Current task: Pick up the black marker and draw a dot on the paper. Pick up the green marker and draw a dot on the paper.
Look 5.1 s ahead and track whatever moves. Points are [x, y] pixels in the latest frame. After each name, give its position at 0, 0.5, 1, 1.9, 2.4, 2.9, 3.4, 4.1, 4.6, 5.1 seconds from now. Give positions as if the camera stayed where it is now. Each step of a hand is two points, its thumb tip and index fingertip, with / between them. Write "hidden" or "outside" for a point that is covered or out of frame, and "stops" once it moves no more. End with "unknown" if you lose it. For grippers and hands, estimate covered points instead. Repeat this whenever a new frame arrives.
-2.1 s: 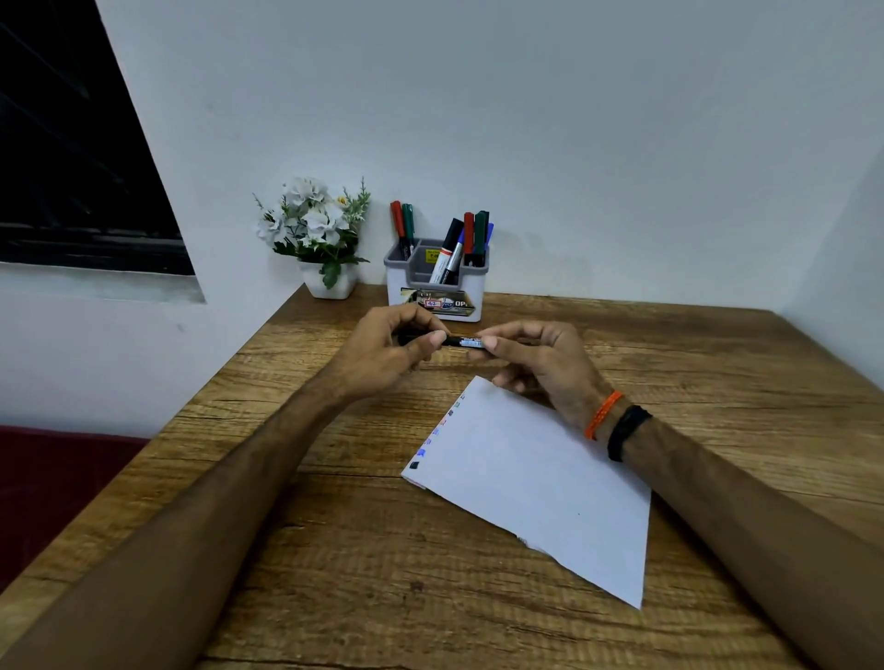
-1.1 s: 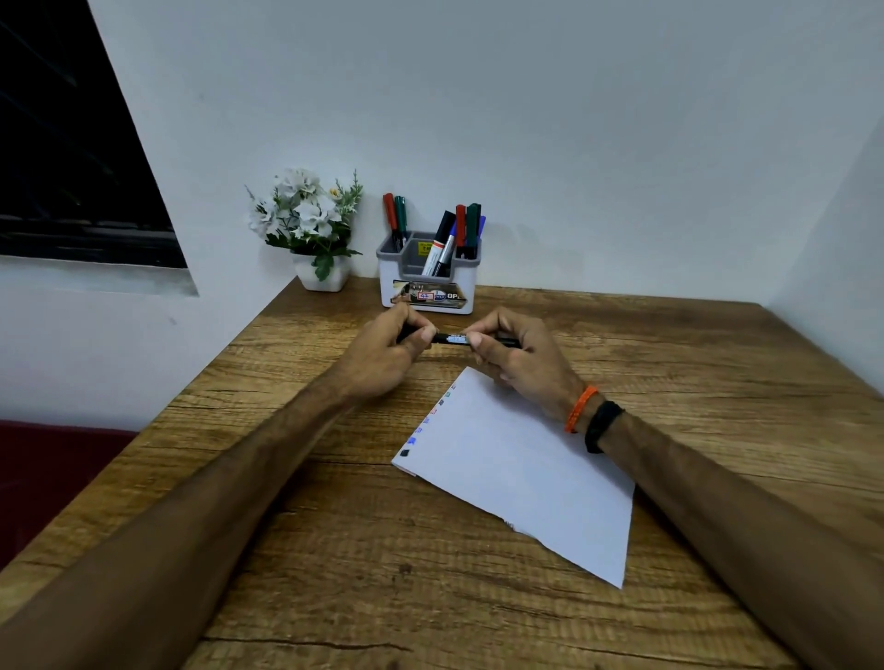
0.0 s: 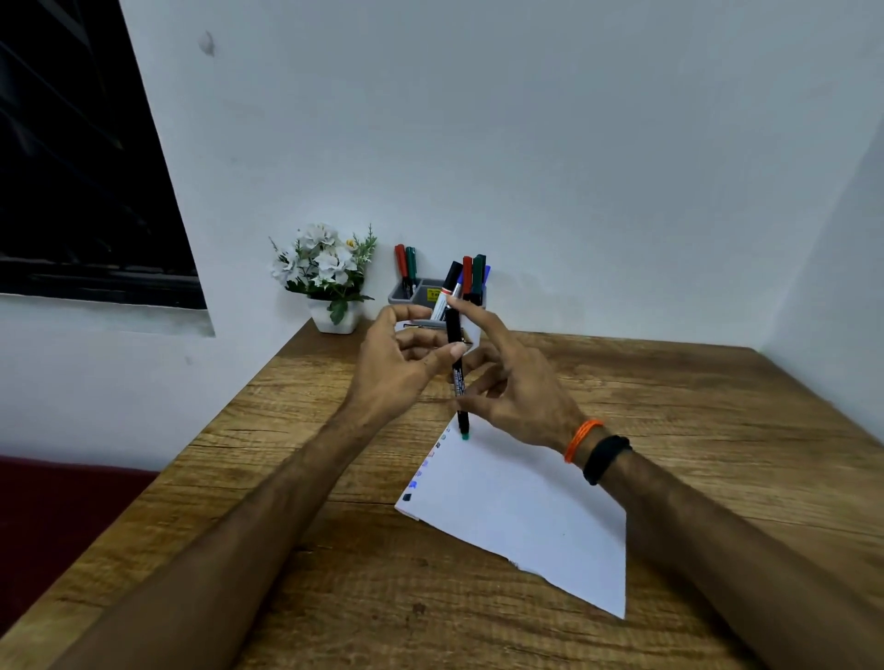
black marker: [459, 373] [481, 296] [483, 249] [479, 277] stops
green marker: [413, 276] [413, 276] [413, 276] [413, 276] [413, 276] [410, 266] [399, 285] [456, 343] [464, 369] [480, 362]
green marker cap: [412, 263] [412, 263] [412, 263] [412, 263] [412, 263] [409, 257] [392, 269] [433, 300] [428, 358] [442, 374]
left hand: [463, 348]/[429, 310] [443, 361]/[403, 345] [438, 365]/[400, 358] [438, 366]/[400, 357] [402, 363]/[366, 360] [400, 361]/[365, 355] [400, 362]/[365, 356] [411, 303]/[417, 318] [433, 361]/[431, 353] [473, 377]/[472, 387]
right hand: [449, 400]/[456, 295] [468, 319]/[494, 217] [470, 267]/[500, 185] [499, 298]/[492, 235] [419, 279]/[418, 257] [407, 276]/[410, 246] [388, 290]/[402, 272] [429, 318]/[438, 311] [469, 381]/[474, 373] [467, 355]/[465, 370]

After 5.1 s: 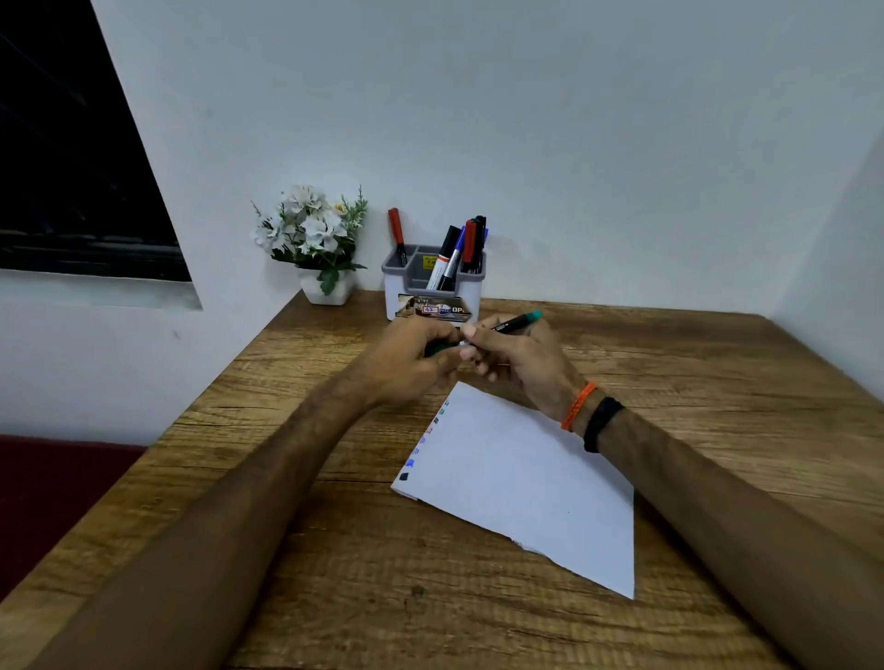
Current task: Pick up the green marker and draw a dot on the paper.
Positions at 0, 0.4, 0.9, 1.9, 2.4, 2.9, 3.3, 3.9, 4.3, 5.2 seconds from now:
green marker: [479, 334] [484, 336] [495, 332] [507, 346] [503, 349] [491, 339] [488, 341] [492, 339] [491, 341] [515, 331]
green marker cap: [439, 347] [439, 349] [431, 352] [411, 373] stops
left hand: [472, 350]/[470, 360] [474, 344]/[475, 358] [487, 364]/[474, 352] [447, 418]/[453, 381] [455, 413]/[457, 378] [453, 412]/[458, 378] stops
right hand: [465, 327]/[463, 342] [466, 326]/[469, 348] [482, 318]/[477, 324] [474, 378]/[465, 388] [463, 377]/[464, 390] [455, 369]/[464, 388] [455, 375]/[461, 390] [456, 369]/[461, 384] [456, 369]/[462, 385] [473, 350]/[468, 363]

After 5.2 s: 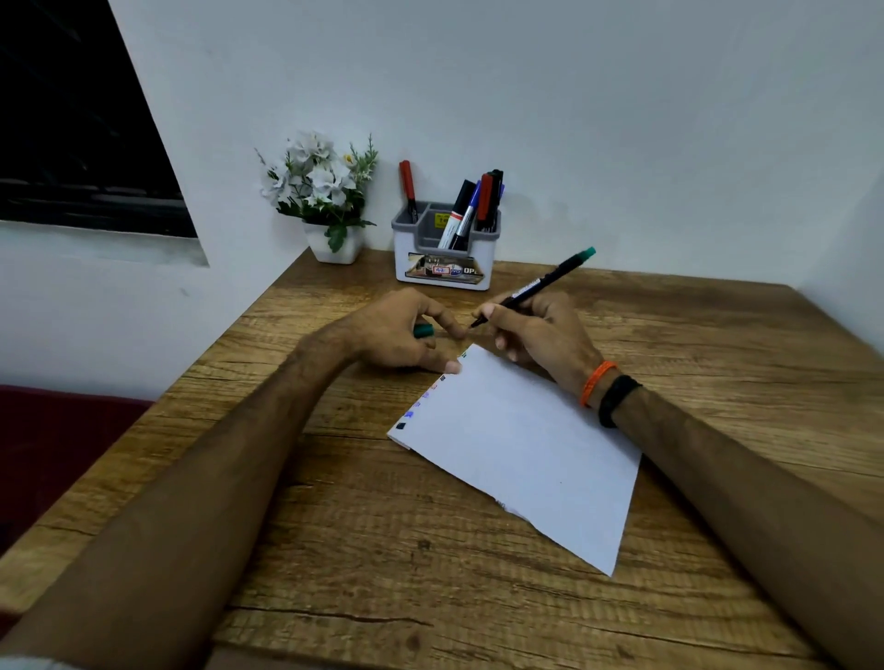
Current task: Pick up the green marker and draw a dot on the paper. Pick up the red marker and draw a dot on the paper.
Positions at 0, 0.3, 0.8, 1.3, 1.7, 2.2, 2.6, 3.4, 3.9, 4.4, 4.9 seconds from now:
green marker: [532, 289] [548, 290] [535, 286] [506, 297] [477, 297] [477, 291] [472, 292] [473, 286] [509, 220] [502, 164] [484, 201]
green marker cap: [423, 330] [424, 307] [431, 296] [438, 300] [427, 290] [432, 281] [427, 270] [471, 237] [518, 177] [514, 127] [487, 188]
left hand: [463, 365]/[466, 336] [446, 319]/[453, 307] [442, 305]/[451, 291] [453, 309]/[458, 293] [447, 296]/[452, 288] [448, 284]/[452, 281] [446, 283]/[444, 264] [475, 264]/[439, 220] [443, 295]/[407, 272] [441, 299]/[403, 288] [440, 300]/[405, 287]
right hand: [487, 307]/[481, 321] [516, 285]/[481, 288] [503, 280]/[500, 284] [491, 285]/[490, 292] [499, 290]/[491, 291] [498, 286]/[498, 298] [490, 298]/[483, 293] [473, 312]/[479, 190] [492, 245]/[527, 134] [487, 188]/[526, 89] [488, 223]/[487, 172]

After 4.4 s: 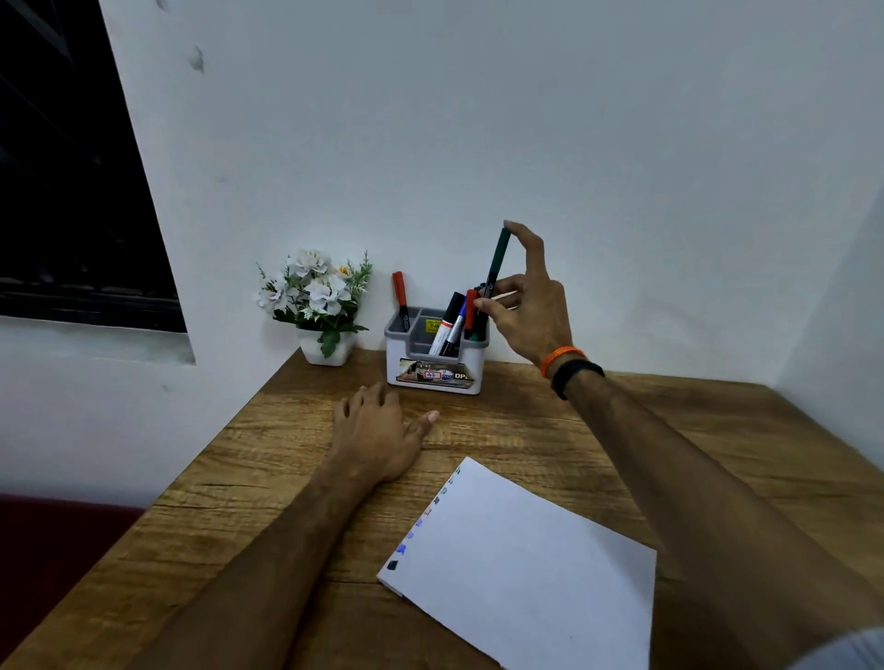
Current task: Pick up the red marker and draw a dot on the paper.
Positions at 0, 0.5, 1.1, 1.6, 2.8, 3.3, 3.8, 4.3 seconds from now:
green marker: [490, 283] [474, 313] stops
red marker: [402, 303] [402, 303] [402, 303] [401, 297] [491, 442] [475, 413] [490, 422] [494, 426]
green marker cap: [500, 251] [476, 301] stops
red marker cap: [399, 289] [399, 289] [399, 289] [398, 282] [456, 389] [444, 410] [447, 432] [449, 439]
left hand: [433, 408]/[394, 393] [432, 410]/[396, 392] [405, 396]/[367, 377] [390, 399]/[354, 389] [465, 399]/[462, 391] [436, 408]/[438, 399] [476, 439]/[476, 444] [484, 439]/[488, 448]
right hand: [476, 304]/[509, 223] [478, 333]/[476, 288] [438, 310]/[438, 290] [401, 291]/[415, 275] [462, 408]/[467, 400] [484, 422]/[486, 413] [478, 416]/[475, 424] [472, 425]/[484, 437]

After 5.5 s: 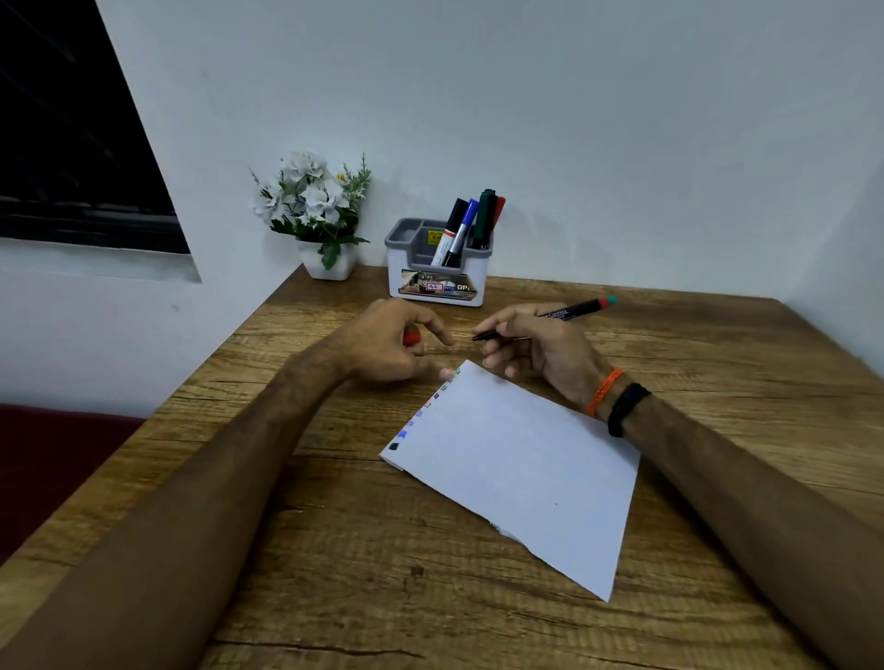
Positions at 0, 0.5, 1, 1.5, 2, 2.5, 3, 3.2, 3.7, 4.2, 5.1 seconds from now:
red marker: [546, 318] [520, 304] [506, 309] [503, 310] [504, 311] [504, 313] [504, 314] [509, 310] [545, 298] [533, 302] [494, 319]
red marker cap: [412, 336] [417, 346] [416, 347] [416, 347] [415, 350] [414, 352] [415, 352] [414, 352] [412, 325] [437, 329] [435, 323]
left hand: [457, 372]/[457, 342] [462, 389]/[463, 361] [459, 390]/[463, 371] [460, 390]/[461, 371] [455, 392]/[458, 378] [456, 389]/[456, 378] [457, 392]/[458, 380] [457, 391]/[459, 381] [451, 343]/[457, 327] [448, 348]/[444, 319] [454, 335]/[451, 321]
right hand: [500, 327]/[477, 332] [480, 334]/[475, 344] [471, 339]/[480, 357] [469, 342]/[481, 358] [469, 342]/[480, 357] [469, 342]/[474, 355] [469, 343]/[471, 355] [472, 337]/[476, 350] [500, 305]/[487, 319] [506, 301]/[494, 306] [492, 305]/[477, 313]

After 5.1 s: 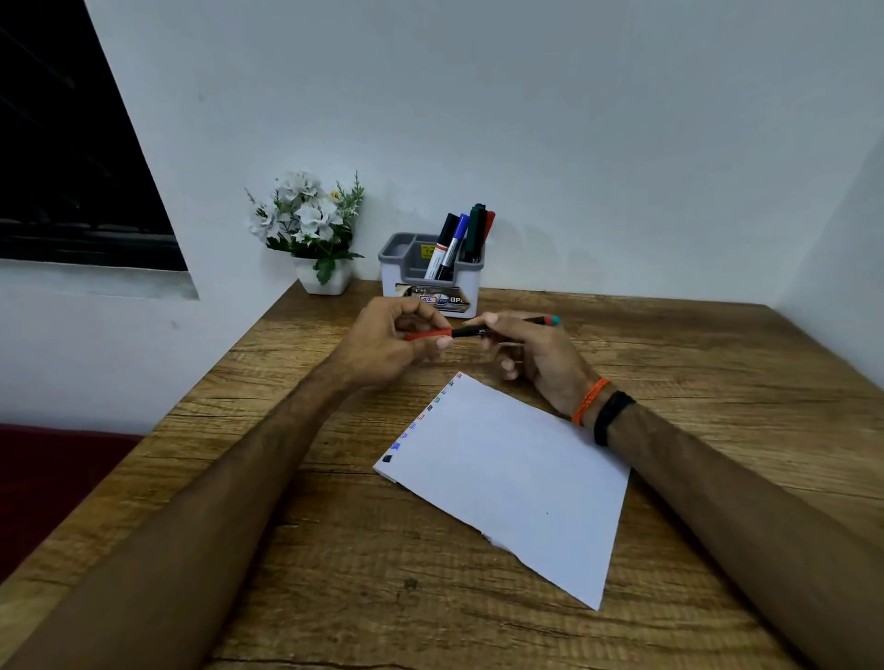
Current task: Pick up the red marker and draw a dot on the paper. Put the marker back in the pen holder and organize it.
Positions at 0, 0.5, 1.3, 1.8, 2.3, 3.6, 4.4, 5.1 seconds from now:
red marker: [486, 329] [466, 332] [467, 328] [455, 316] [465, 315] [471, 192] [466, 225] [465, 228]
red marker cap: [428, 334] [420, 332] [427, 325] [451, 267] [467, 271] [475, 157] [467, 214] [468, 214]
left hand: [447, 345]/[444, 331] [442, 339]/[441, 327] [442, 331]/[443, 321] [455, 293]/[419, 253] [460, 292]/[430, 260] [441, 331]/[411, 320] stops
right hand: [483, 315]/[469, 323] [481, 330]/[477, 327] [480, 327]/[483, 332] [453, 339]/[473, 223] [463, 308]/[466, 226] [465, 190]/[479, 123] [467, 194]/[468, 196] [476, 224]/[491, 216]

